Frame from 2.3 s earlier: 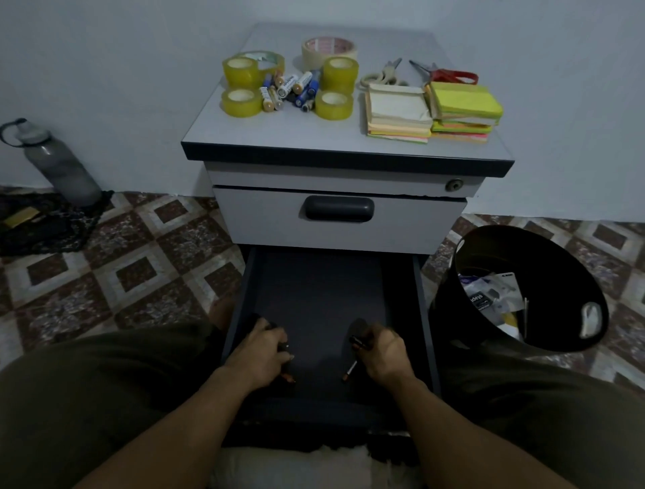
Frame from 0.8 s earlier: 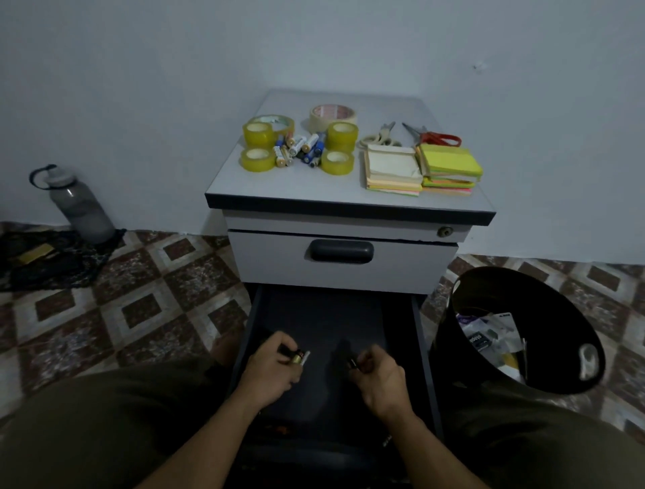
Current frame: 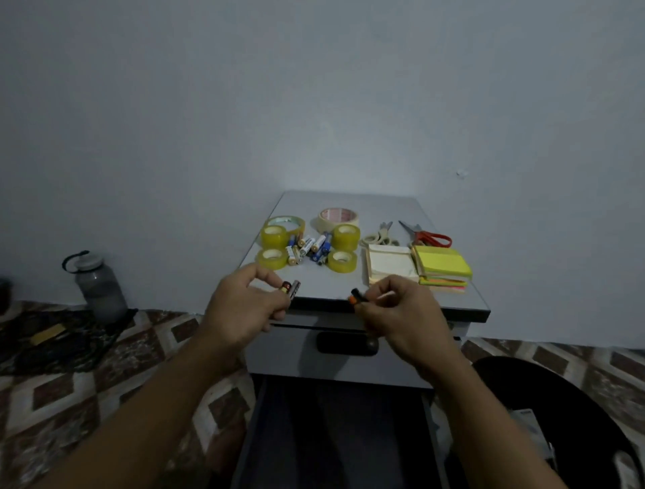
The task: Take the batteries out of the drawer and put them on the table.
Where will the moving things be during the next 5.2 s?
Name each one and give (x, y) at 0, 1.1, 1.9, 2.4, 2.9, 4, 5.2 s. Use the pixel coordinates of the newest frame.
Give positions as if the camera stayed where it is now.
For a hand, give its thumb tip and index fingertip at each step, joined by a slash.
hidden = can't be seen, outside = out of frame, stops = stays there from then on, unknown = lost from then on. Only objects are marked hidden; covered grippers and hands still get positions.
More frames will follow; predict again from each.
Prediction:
bunch of batteries: (289, 289) (304, 239) hidden hidden hidden hidden hidden
bunch of batteries: (357, 297) (340, 222) (320, 223) hidden hidden hidden hidden
left hand: (285, 300)/(280, 289) (322, 231)/(312, 223) (272, 214)/(273, 219) (269, 209)/(272, 215) (274, 280)/(274, 287) outside outside
right hand: (357, 304)/(368, 303) (341, 228)/(347, 225) (320, 220)/(327, 219) (331, 215)/(329, 215) (342, 278)/(344, 280) outside outside

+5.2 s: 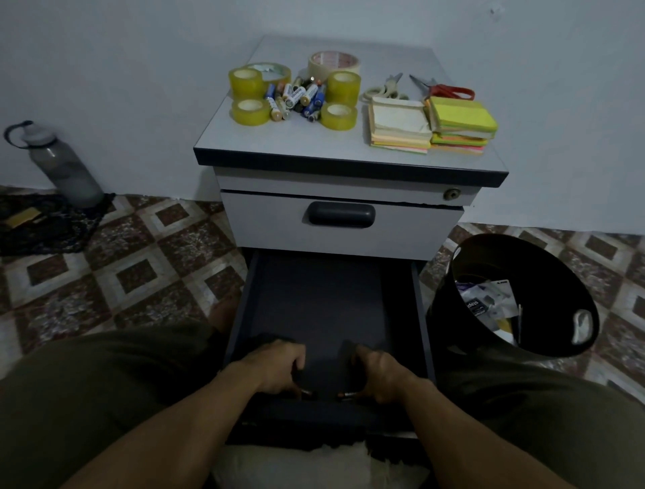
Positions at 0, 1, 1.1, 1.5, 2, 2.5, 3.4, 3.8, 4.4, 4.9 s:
bunch of orange batteries: (285, 370) (288, 371) (291, 375) (299, 365) (309, 366) (317, 368) (306, 352) (306, 348) (307, 349) (308, 369)
bunch of black and orange batteries: (349, 395) (348, 368) (347, 369) (346, 371) (345, 373) (349, 361) (350, 353) stops
left hand: (305, 394)/(300, 370) (280, 365)/(288, 330) (288, 367)/(286, 329) (278, 348)/(292, 349) (320, 392)/(312, 333) (315, 375)/(330, 356) (305, 363)/(311, 344) (307, 356)/(307, 345) (308, 354)/(307, 347) (310, 382)/(318, 359)
right hand: (348, 395)/(353, 360) (349, 374)/(355, 346) (348, 374)/(355, 346) (348, 377)/(355, 351) (344, 378)/(354, 347) (352, 366)/(355, 352) (351, 361)/(353, 348) (348, 354)/(351, 342) stops

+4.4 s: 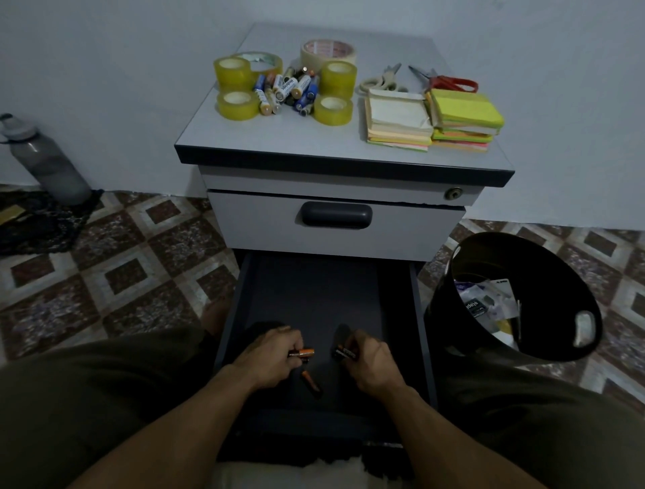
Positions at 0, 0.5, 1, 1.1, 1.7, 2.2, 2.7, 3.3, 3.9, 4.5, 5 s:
bunch of orange batteries: (301, 354) (303, 375) (305, 362) (305, 359) (295, 355) (291, 341) (290, 320) (252, 73) (284, 61) (286, 68) (286, 69)
bunch of black and orange batteries: (347, 352) (346, 353) (346, 348) (345, 347) (345, 344) (340, 340) (342, 315) (336, 88) (305, 48) (300, 60) hidden
left hand: (302, 359)/(302, 352) (304, 389)/(313, 365) (310, 367)/(312, 360) (309, 362)/(311, 355) (296, 361)/(295, 357) (299, 353)/(297, 347) (302, 330)/(297, 327) (265, 96)/(250, 85) (281, 67)/(275, 65) (277, 75)/(275, 60) (276, 72)/(276, 64)
right hand: (345, 355)/(348, 349) (347, 357)/(348, 348) (343, 352)/(345, 346) (343, 352)/(345, 347) (343, 353)/(344, 344) (337, 345)/(341, 344) (341, 324)/(346, 321) (339, 95)/(352, 90) (312, 48)/(313, 42) (307, 50)/(312, 53) (319, 40)/(319, 38)

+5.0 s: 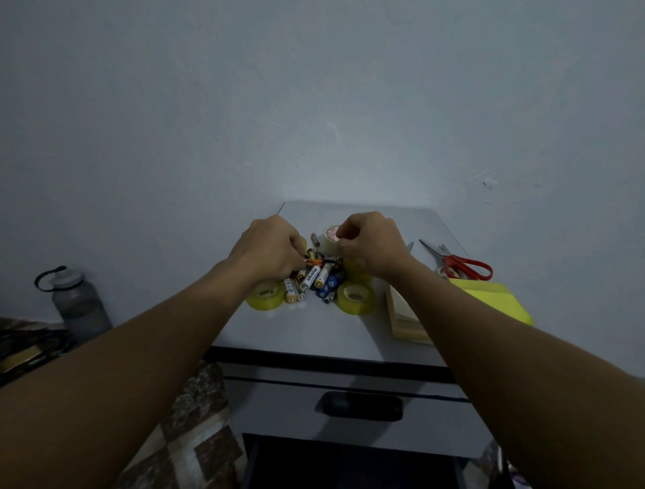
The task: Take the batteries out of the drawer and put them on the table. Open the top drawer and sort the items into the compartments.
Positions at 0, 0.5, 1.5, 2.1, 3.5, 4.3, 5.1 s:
grey drawer with dark interior: (353, 466) (353, 466) (353, 466) outside outside outside outside
grey drawer with cardboard compartments: (360, 415) (360, 415) (360, 415) (360, 415) (360, 415) (361, 419) (362, 431)
left hand: (302, 263)/(302, 257) (296, 244)/(293, 246) outside outside (330, 485)/(306, 438) (339, 465)/(297, 412) (307, 474)/(288, 421)
right hand: (340, 236)/(340, 233) (357, 240)/(353, 231) outside outside outside/(413, 458) (369, 435)/(377, 425) (376, 461)/(380, 439)

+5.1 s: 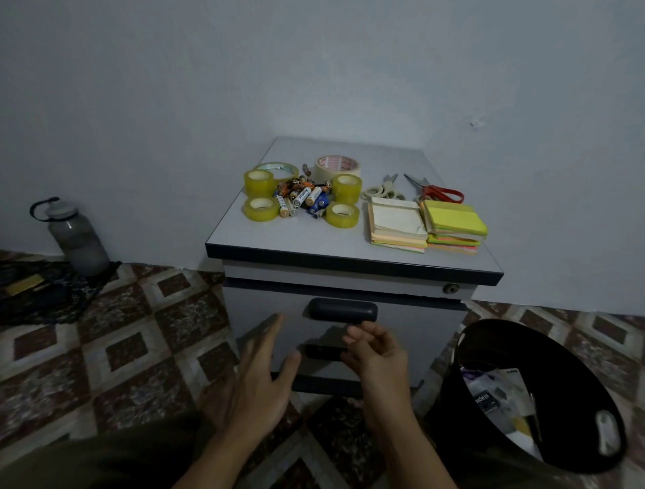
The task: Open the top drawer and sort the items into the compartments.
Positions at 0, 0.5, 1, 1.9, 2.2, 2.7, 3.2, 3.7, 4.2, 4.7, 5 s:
grey drawer with cardboard compartments: (343, 321) (341, 320) (339, 350) (331, 370) (328, 376) (325, 393) (327, 388) (328, 384) (332, 345) stops
left hand: (297, 346)/(282, 308) (247, 298)/(225, 262) (211, 320)/(204, 296) (248, 337)/(268, 305) (240, 365)/(261, 320) (256, 394)/(250, 332) (241, 390)/(245, 334) (240, 372)/(248, 331) (232, 205)/(235, 182) (273, 191)/(269, 160) (268, 190)/(266, 161)
right hand: (352, 338)/(357, 324) (440, 317)/(471, 291) (464, 373)/(477, 347) (438, 335)/(419, 321) (443, 360)/(422, 332) (452, 395)/(434, 350) (454, 396)/(435, 354) (452, 393)/(437, 352) (435, 220)/(420, 213) (341, 179)/(343, 159) (335, 181)/(339, 165)

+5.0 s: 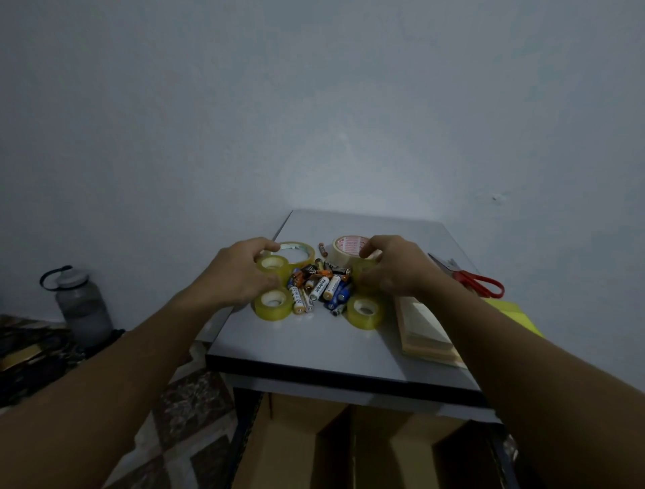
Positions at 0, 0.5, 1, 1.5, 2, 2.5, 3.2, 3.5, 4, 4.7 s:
small yellow tape roll: (272, 266) (272, 255) (299, 289) outside (433, 477) (440, 476) hidden hidden hidden hidden
small yellow tape roll: (366, 269) (372, 262) (443, 298) (533, 447) (525, 447) (524, 447) (420, 462) (384, 459) (378, 459) (379, 461)
left hand: (281, 280)/(280, 247) (277, 261)/(278, 237) (313, 300)/(312, 269) outside/(438, 472) outside/(429, 436) outside/(428, 431) (291, 461)/(290, 418) (280, 468)/(286, 425) (282, 469)/(291, 443) (281, 472)/(290, 455)
right hand: (356, 270)/(360, 251) (367, 268)/(367, 243) (430, 309)/(431, 272) (526, 465)/(518, 410) (518, 460)/(514, 409) (517, 456)/(514, 407) (418, 468)/(416, 430) (381, 466)/(378, 437) (369, 477)/(368, 442) (373, 477)/(369, 443)

